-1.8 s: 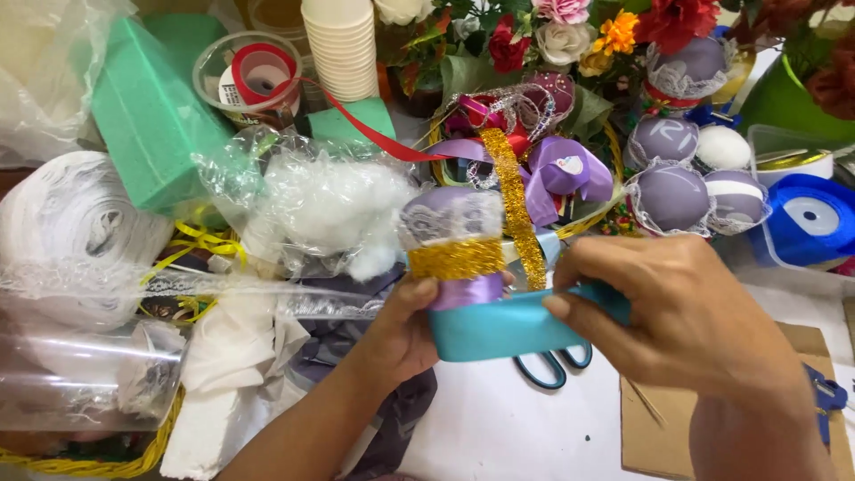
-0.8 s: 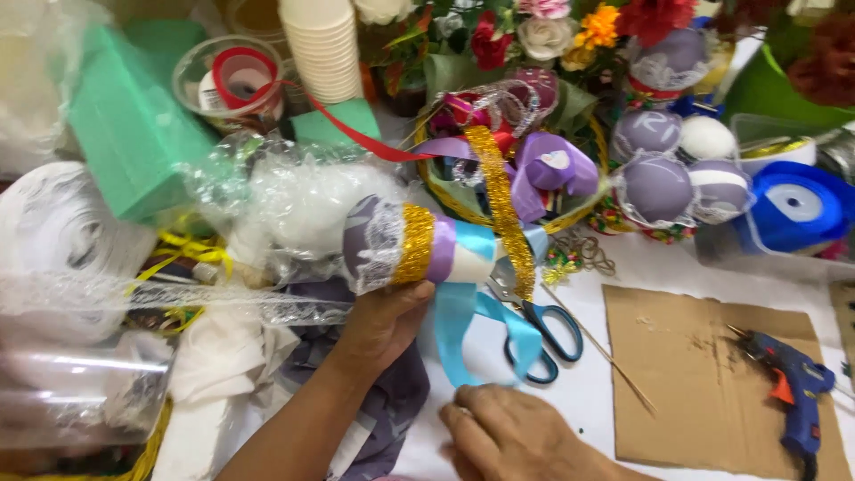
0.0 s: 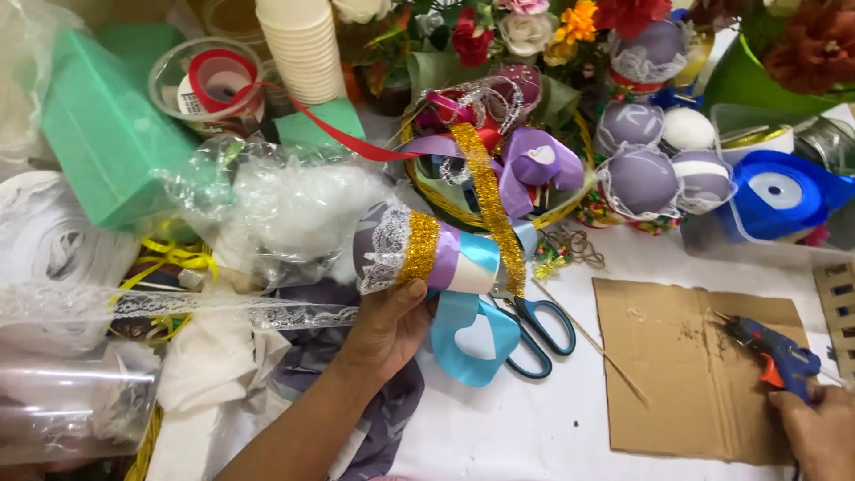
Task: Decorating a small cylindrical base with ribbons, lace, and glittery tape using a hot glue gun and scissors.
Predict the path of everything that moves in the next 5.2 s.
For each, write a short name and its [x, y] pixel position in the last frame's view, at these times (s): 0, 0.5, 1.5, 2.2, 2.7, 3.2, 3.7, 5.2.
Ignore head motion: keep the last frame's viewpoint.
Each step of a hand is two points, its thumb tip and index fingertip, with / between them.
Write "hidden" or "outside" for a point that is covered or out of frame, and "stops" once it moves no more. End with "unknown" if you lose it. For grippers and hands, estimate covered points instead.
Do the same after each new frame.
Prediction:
decorated paper cup with lace and gold band: [425, 251] [420, 245] [420, 246] [424, 247] [433, 258] [435, 257] [425, 250] [459, 257]
light blue satin ribbon: [468, 327] [463, 324] [456, 326] [460, 325] [465, 330] [466, 330] [466, 325] [491, 304]
blue hot glue gun: [782, 357] [801, 342] [521, 340] [547, 332] [582, 327] [612, 319] [791, 335] [786, 359]
left hand: [424, 283]/[421, 238] [425, 273]/[417, 235] [426, 273]/[417, 236] [431, 280]/[423, 241] [441, 294]/[433, 249] [440, 295]/[434, 250] [431, 284]/[421, 238] [443, 301]/[434, 234]
right hand: [774, 390]/[789, 400] [786, 387]/[787, 359] [558, 347]/[556, 335] [562, 347]/[573, 326] [583, 351]/[588, 323] [607, 339]/[627, 353] [787, 360]/[798, 369] [519, 257]/[490, 234]

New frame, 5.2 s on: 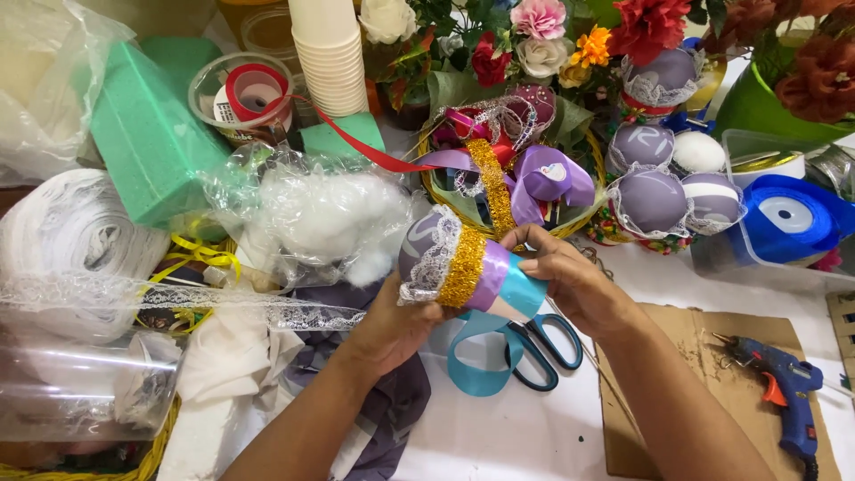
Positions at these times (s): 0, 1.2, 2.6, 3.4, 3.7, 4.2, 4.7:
decorated paper cup with lace and gold band: [468, 267] [436, 228] [423, 228] [430, 239] [429, 242] [431, 243] [434, 249]
light blue satin ribbon: [497, 314] [478, 298] [481, 298] [488, 299] [487, 305] stops
left hand: [450, 308]/[444, 245] [429, 264]/[396, 198] [416, 253]/[393, 209] [431, 269]/[397, 217] [428, 271]/[401, 219] [422, 270]/[411, 229] [430, 277]/[410, 230]
right hand: [526, 268]/[499, 246] [498, 292]/[470, 270] [489, 304]/[476, 306] [496, 306]/[478, 298] [497, 314]/[478, 306] [491, 314]/[476, 319] [497, 312]/[476, 295]

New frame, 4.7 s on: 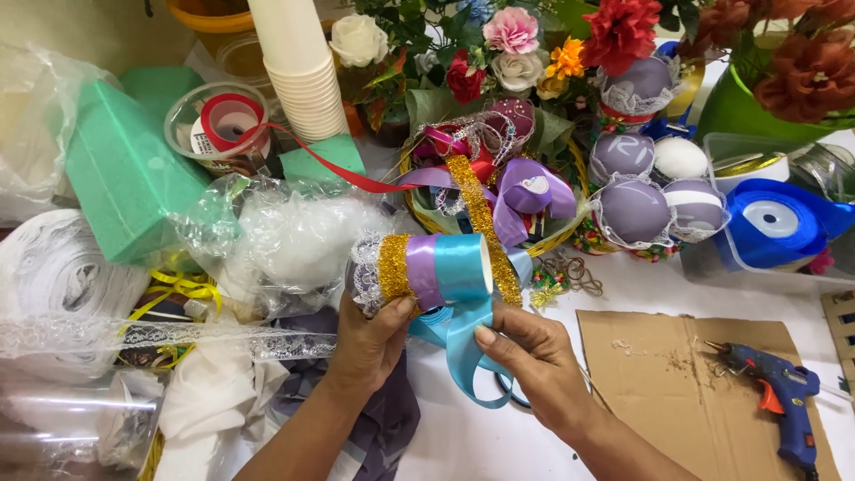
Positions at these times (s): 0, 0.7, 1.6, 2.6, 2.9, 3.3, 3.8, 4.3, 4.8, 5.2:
decorated paper cup with lace and gold band: [417, 270] [426, 279] [434, 284] [434, 287] [425, 276] [423, 282] [447, 293] [427, 280] [380, 263] [375, 264]
light blue satin ribbon: [468, 331] [480, 332] [481, 333] [472, 346] [471, 331] [481, 330] [498, 340] [474, 352] [462, 329] [455, 335]
blue-handled scissors: [512, 390] [512, 390] [512, 390] [512, 390] [512, 390] [512, 390] [512, 390] [512, 390] [512, 390] [496, 357]
left hand: [412, 299]/[392, 251] [425, 321]/[369, 250] [436, 333]/[370, 265] [425, 323]/[400, 252] [421, 319]/[368, 245] [429, 328]/[369, 256] [454, 347]/[362, 234] [444, 344]/[444, 290] [407, 297]/[400, 248] [409, 313]/[392, 247]
right hand: [479, 334]/[459, 316] [493, 326]/[481, 326] [498, 321]/[483, 335] [576, 258]/[502, 227] [558, 265]/[501, 236] [544, 280]/[521, 229] [506, 311]/[494, 234] [491, 295]/[474, 263] [529, 361]/[534, 339] [531, 362]/[547, 337]

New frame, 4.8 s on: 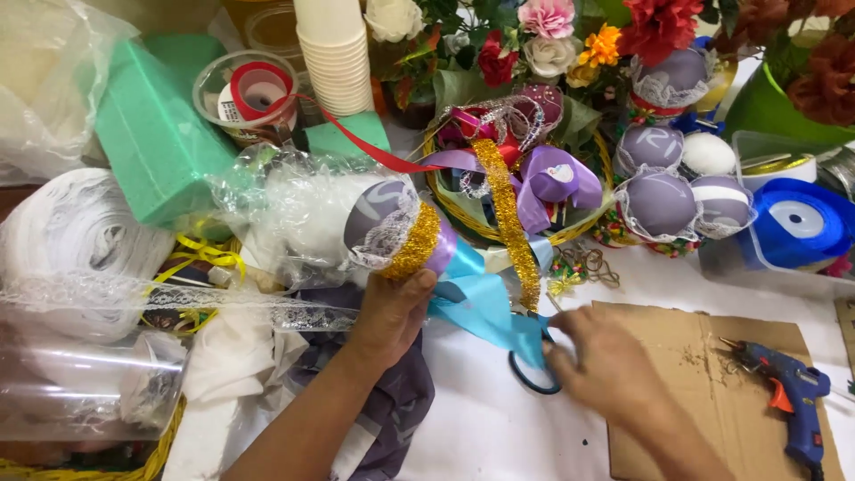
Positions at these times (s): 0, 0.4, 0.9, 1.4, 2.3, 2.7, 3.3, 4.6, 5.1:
decorated paper cup with lace and gold band: [407, 240] [403, 241] [394, 227] [397, 225] [415, 239] [415, 240] [414, 241] [428, 252] [432, 252]
light blue satin ribbon: [486, 310] [480, 315] [469, 304] [478, 292] [479, 300] [487, 296] [485, 294] [465, 304] [466, 310]
blue-handled scissors: [537, 355] [545, 330] [629, 333] [547, 406] [515, 348] [515, 356] [511, 356] [530, 367] [530, 367]
left hand: [435, 275]/[427, 227] [435, 291]/[420, 225] [430, 281]/[434, 225] [434, 269]/[412, 222] [443, 272]/[435, 241] [432, 266]/[426, 235] [429, 264]/[424, 234] [465, 276]/[433, 236] [463, 275]/[434, 236]
right hand: [547, 347]/[551, 326] [548, 349]/[565, 325] [660, 374]/[667, 329] [538, 460]/[570, 431] [516, 386]/[533, 383] [511, 383]/[522, 395] [506, 384]/[514, 396] [478, 299]/[479, 299] [486, 297]/[494, 316]

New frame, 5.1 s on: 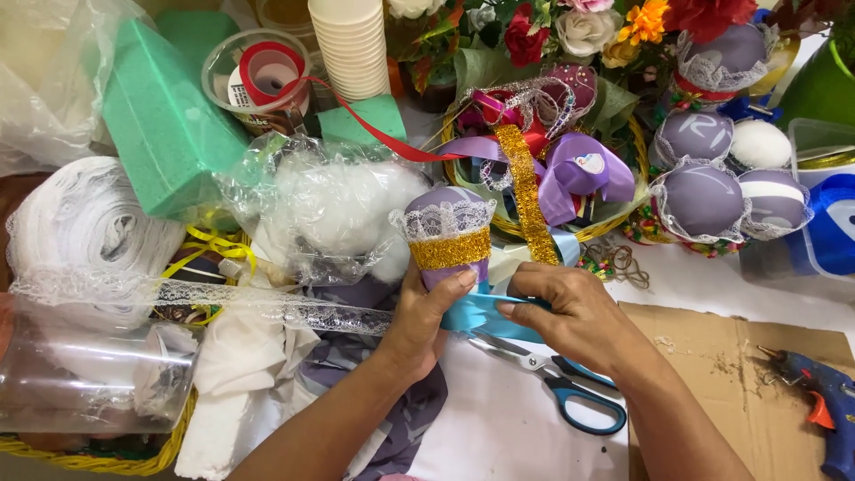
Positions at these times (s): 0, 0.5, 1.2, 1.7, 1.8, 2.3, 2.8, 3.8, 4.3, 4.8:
decorated paper cup with lace and gold band: [449, 250] [449, 249] [453, 250] [456, 249] [456, 250] [457, 250] [459, 250] [458, 253] [467, 248] [459, 253]
light blue satin ribbon: [484, 313] [487, 316] [487, 315] [484, 316] [483, 314] [482, 316] [481, 315] [490, 310] [501, 309] [498, 313]
left hand: [481, 276]/[452, 231] [483, 276]/[453, 235] [479, 276]/[447, 234] [474, 275]/[445, 232] [471, 276]/[445, 235] [465, 268]/[446, 234] [462, 265]/[447, 237] [495, 313]/[475, 258] [495, 312]/[472, 239] [504, 308]/[480, 248]
right hand: [505, 300]/[514, 320] [516, 308]/[537, 338] [501, 317]/[519, 329] [502, 311]/[511, 311] [501, 317]/[512, 309] [502, 309]/[518, 316] [497, 306]/[533, 321] [496, 295]/[501, 297] [505, 282]/[509, 291] [498, 283]/[507, 297]

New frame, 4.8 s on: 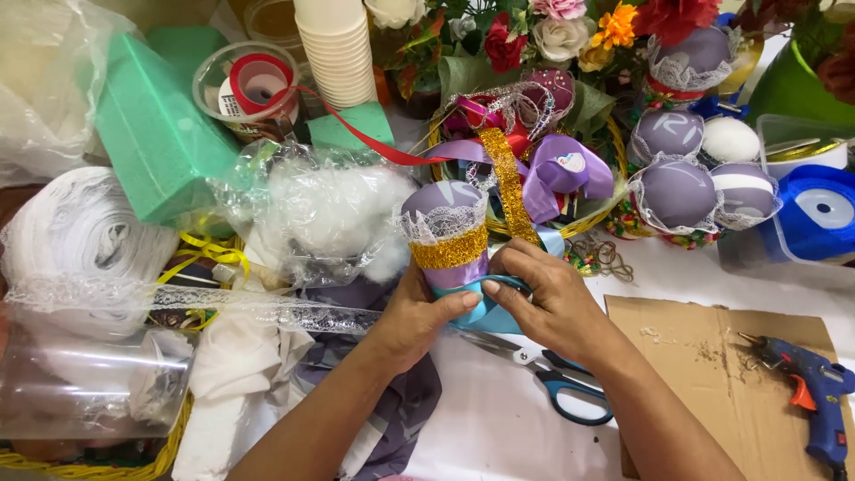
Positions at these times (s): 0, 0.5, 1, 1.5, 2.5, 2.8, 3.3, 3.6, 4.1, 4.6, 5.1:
decorated paper cup with lace and gold band: [448, 249] [433, 233] [415, 219] [420, 226] [433, 240] [434, 240] [436, 240] [436, 240] [449, 248] [447, 247] [444, 242]
light blue satin ribbon: [486, 305] [491, 296] [475, 286] [490, 277] [496, 279] [495, 280] [497, 277] [498, 277] [510, 283] [505, 280] [502, 282]
blue-handled scissors: [541, 367] [541, 367] [562, 381] [566, 394] [521, 364] [525, 360] stops
left hand: [492, 299]/[468, 243] [462, 285]/[448, 235] [440, 268]/[426, 219] [447, 272]/[431, 225] [463, 298]/[465, 245] [464, 302]/[465, 249] [462, 299]/[466, 248] [463, 298]/[464, 247] [477, 307]/[479, 257] [471, 305]/[471, 253] [467, 301]/[470, 256]
right hand: [485, 275]/[494, 289] [582, 386]/[581, 349] [596, 413]/[595, 371] [564, 425]/[579, 421] [510, 393]/[546, 378] [512, 392]/[547, 377] [508, 387]/[547, 384] [514, 386]/[552, 388] [506, 385]/[543, 377] stops

